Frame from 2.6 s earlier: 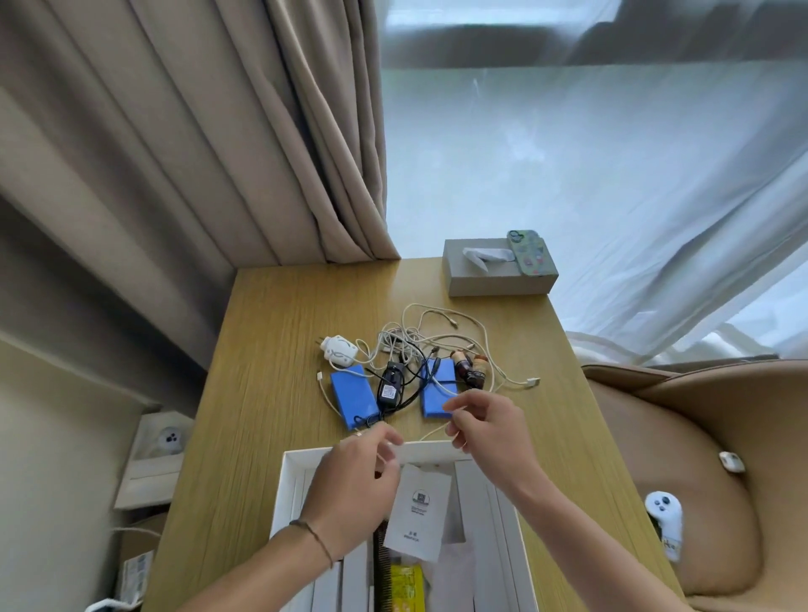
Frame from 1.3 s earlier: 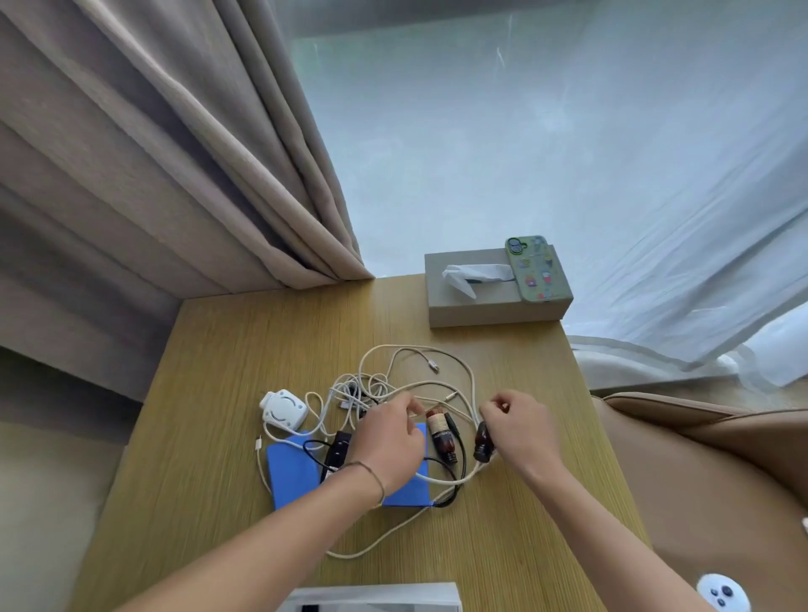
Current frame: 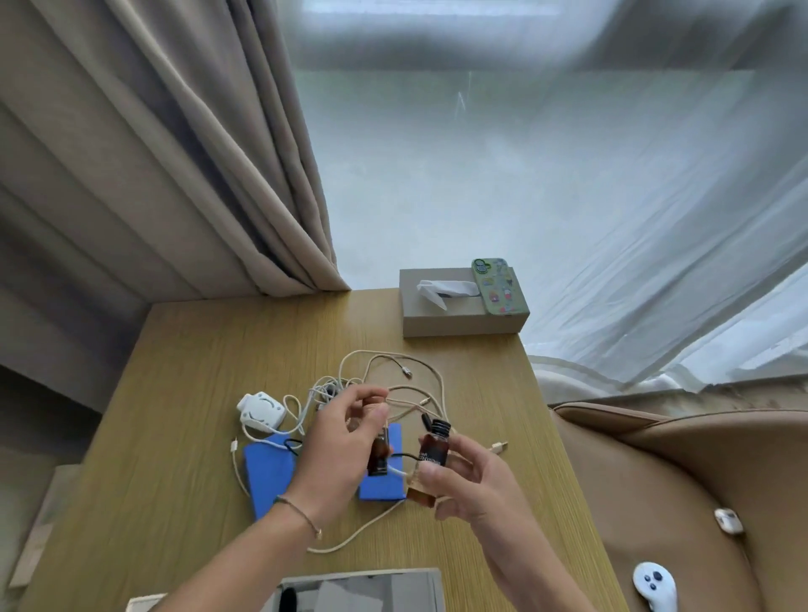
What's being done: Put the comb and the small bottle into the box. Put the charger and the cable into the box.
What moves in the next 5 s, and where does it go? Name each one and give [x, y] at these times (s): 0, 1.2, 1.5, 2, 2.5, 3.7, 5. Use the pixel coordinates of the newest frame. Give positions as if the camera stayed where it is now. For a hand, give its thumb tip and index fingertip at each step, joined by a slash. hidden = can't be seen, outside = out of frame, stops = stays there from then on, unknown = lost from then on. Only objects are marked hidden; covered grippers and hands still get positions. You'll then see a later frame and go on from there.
small brown bottle with black cap: [429, 463] outside outside stops
small brown bottle with black cap: [377, 445] outside outside outside outside stops
white plug charger: [261, 411] [261, 411] [261, 411] [261, 411] [261, 411] [256, 420] outside
black power adapter with cord: [322, 459] [322, 459] [322, 459] [322, 459] [322, 459] [322, 466] [345, 456]
left hand: [381, 405]/[390, 397] outside outside outside [225, 562]/[246, 548] [249, 433]/[255, 405] outside/[291, 598]
right hand: [413, 472]/[417, 448] outside outside outside [297, 564]/[307, 596] [319, 445]/[335, 434] [333, 472]/[341, 432]

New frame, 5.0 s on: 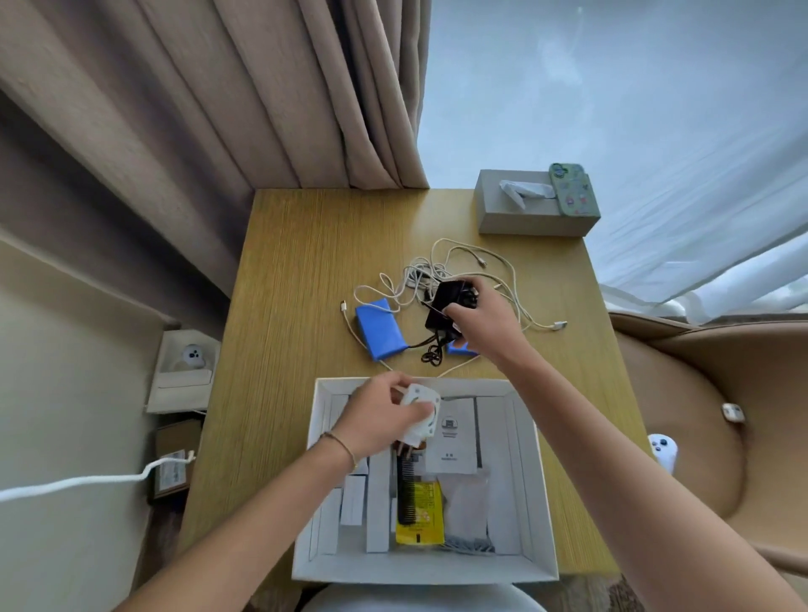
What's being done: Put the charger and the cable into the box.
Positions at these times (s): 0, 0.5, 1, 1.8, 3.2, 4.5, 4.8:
white plug charger: [419, 413] [446, 420] [458, 443] stops
black power adapter with cord: [449, 308] [483, 325] [456, 318] [370, 323] [397, 377] [430, 515] [432, 520]
left hand: [429, 403]/[421, 388] [459, 422]/[446, 401] [438, 315]/[446, 327] [360, 325]/[385, 335] [384, 391]/[379, 383] [385, 436]/[387, 439] [391, 435]/[395, 430]
right hand: [450, 312]/[451, 287] [485, 336]/[491, 298] [449, 329]/[455, 292] [423, 347]/[424, 368] [424, 390]/[413, 395] [457, 542]/[443, 489] [453, 548]/[440, 487]

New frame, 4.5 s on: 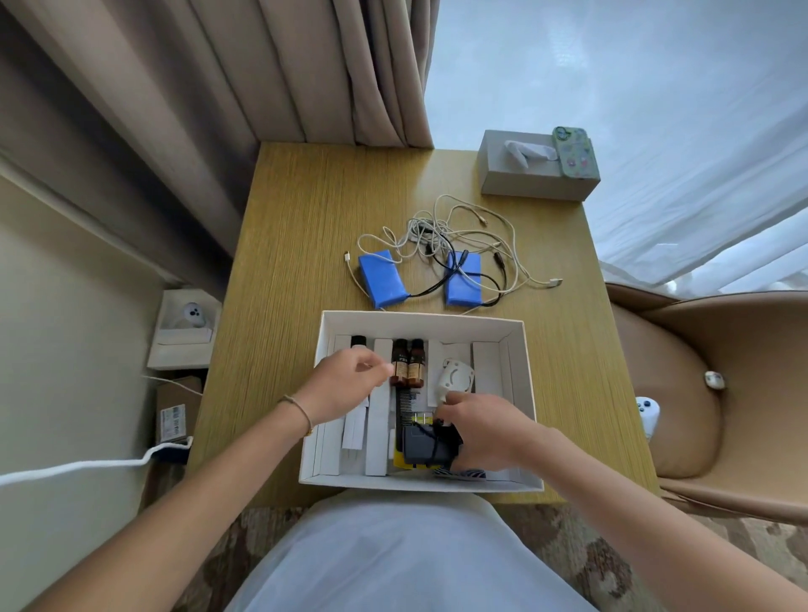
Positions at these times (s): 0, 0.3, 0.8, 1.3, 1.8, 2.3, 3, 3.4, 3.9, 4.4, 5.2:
blue battery pack with black lead: [383, 279] [383, 279] [383, 279] [391, 281] [391, 290] [416, 255] [394, 288] [382, 355] [354, 422] [350, 439] [346, 437]
left hand: [388, 362]/[389, 368] [393, 362]/[396, 360] [420, 277]/[429, 279] [368, 276]/[396, 269] [368, 281]/[394, 275] [408, 286]/[431, 239] [392, 261]/[407, 260] [390, 350]/[393, 327] [369, 396]/[379, 385] [361, 406]/[363, 399] [421, 340]/[425, 340]
right hand: [451, 465]/[439, 421] [447, 470]/[437, 420] [465, 280]/[458, 279] [469, 260]/[460, 262] [470, 266]/[460, 269] [435, 257]/[433, 223] [407, 220]/[445, 242] [391, 271]/[448, 284] [434, 338]/[436, 354] [451, 360]/[441, 376] [503, 268]/[486, 268]

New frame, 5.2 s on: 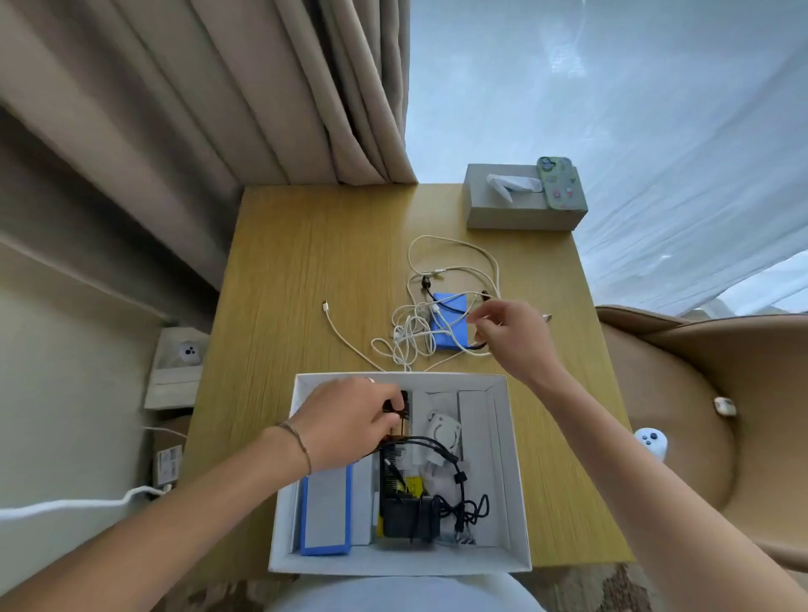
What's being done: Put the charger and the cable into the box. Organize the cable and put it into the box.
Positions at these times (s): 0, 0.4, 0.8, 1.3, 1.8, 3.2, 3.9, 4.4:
blue battery pack with black lead: [449, 321] [449, 321] [449, 320] [453, 319] [453, 283] [368, 416] [361, 420] [345, 421]
left hand: [396, 407]/[402, 404] [431, 322]/[443, 321] [430, 317]/[442, 317] [424, 328]/[430, 325] [441, 288]/[439, 272] [363, 441]/[372, 379] [357, 422]/[369, 388] [408, 295]/[419, 292]
right hand: [483, 323]/[465, 323] [483, 335]/[470, 333] [468, 343]/[471, 349] [471, 302]/[471, 310] [477, 242]/[486, 271] [431, 445]/[424, 470] [432, 434]/[415, 431] [485, 300]/[463, 299]

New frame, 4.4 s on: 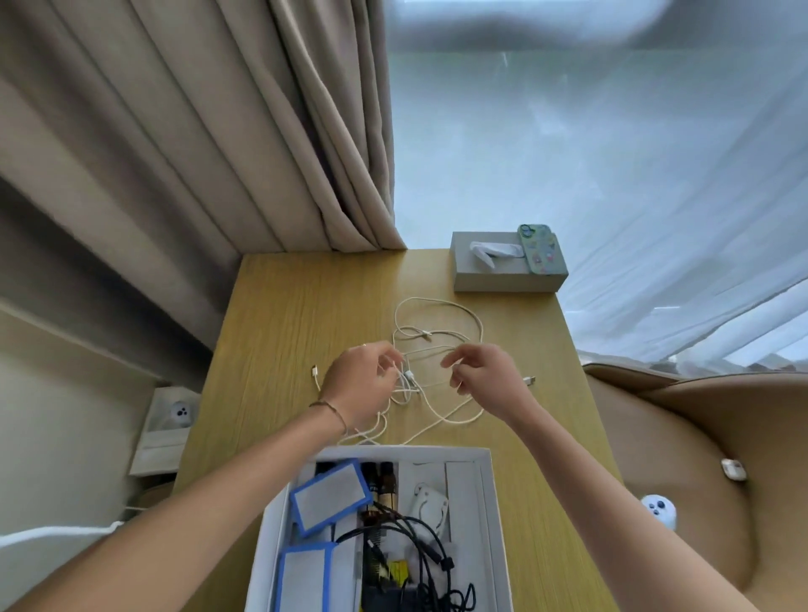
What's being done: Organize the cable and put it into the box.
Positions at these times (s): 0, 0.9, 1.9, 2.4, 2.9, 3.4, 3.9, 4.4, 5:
thick white USB cable: [476, 321] [453, 321] [365, 337] [401, 329] [342, 361] [337, 406] [390, 467] [418, 518] [391, 544]
left hand: [390, 367]/[402, 363] [446, 297]/[438, 314] [357, 302]/[325, 288] [382, 334]/[383, 363] [310, 302]/[320, 318] [337, 376]/[329, 378] [406, 493]/[398, 462] [409, 544]/[418, 503] [430, 495]/[427, 466]
right hand: [466, 371]/[444, 371] [475, 325]/[463, 309] [435, 324]/[420, 299] [403, 332]/[397, 338] [363, 427]/[361, 432] [396, 440]/[397, 443] [391, 465]/[398, 458] [440, 468]/[430, 471] [447, 439]/[438, 443]

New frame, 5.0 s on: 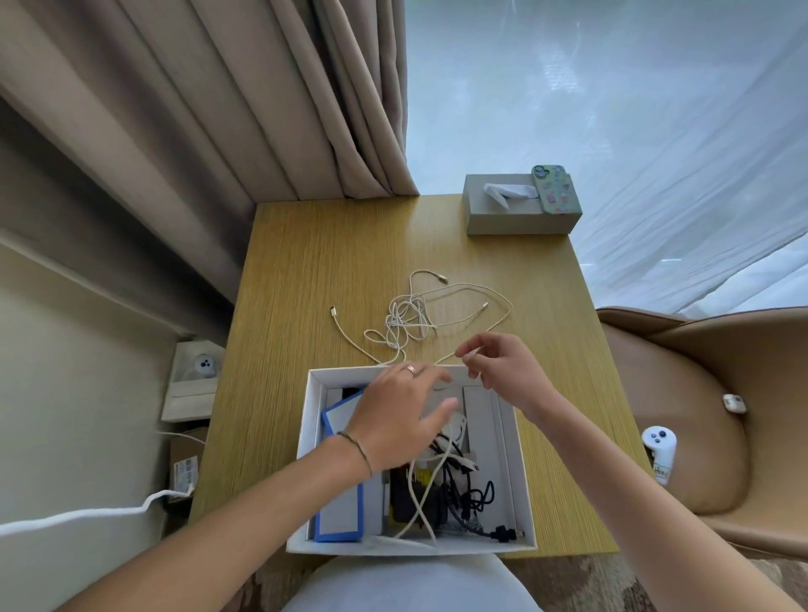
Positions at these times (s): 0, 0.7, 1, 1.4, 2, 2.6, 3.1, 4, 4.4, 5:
thin white charging cable: [489, 328] [475, 335] [490, 318] [442, 239] [406, 262] [380, 279] [342, 243] [373, 289] [352, 284] [405, 375]
left hand: [455, 396]/[450, 376] [457, 322]/[448, 321] [479, 278]/[475, 296] [440, 193]/[454, 205] [381, 247]/[395, 260] [342, 273]/[342, 297] [272, 246]/[277, 251] [364, 278]/[373, 304] [321, 297]/[341, 308] [405, 348]/[412, 371]
right hand: [468, 356]/[459, 359] [515, 321]/[502, 313] [520, 318]/[508, 309] [427, 280]/[416, 289] [423, 271]/[417, 287] [439, 282]/[443, 304] [461, 255]/[444, 262] [432, 267]/[453, 296] [490, 287]/[487, 299] [431, 374]/[443, 388]

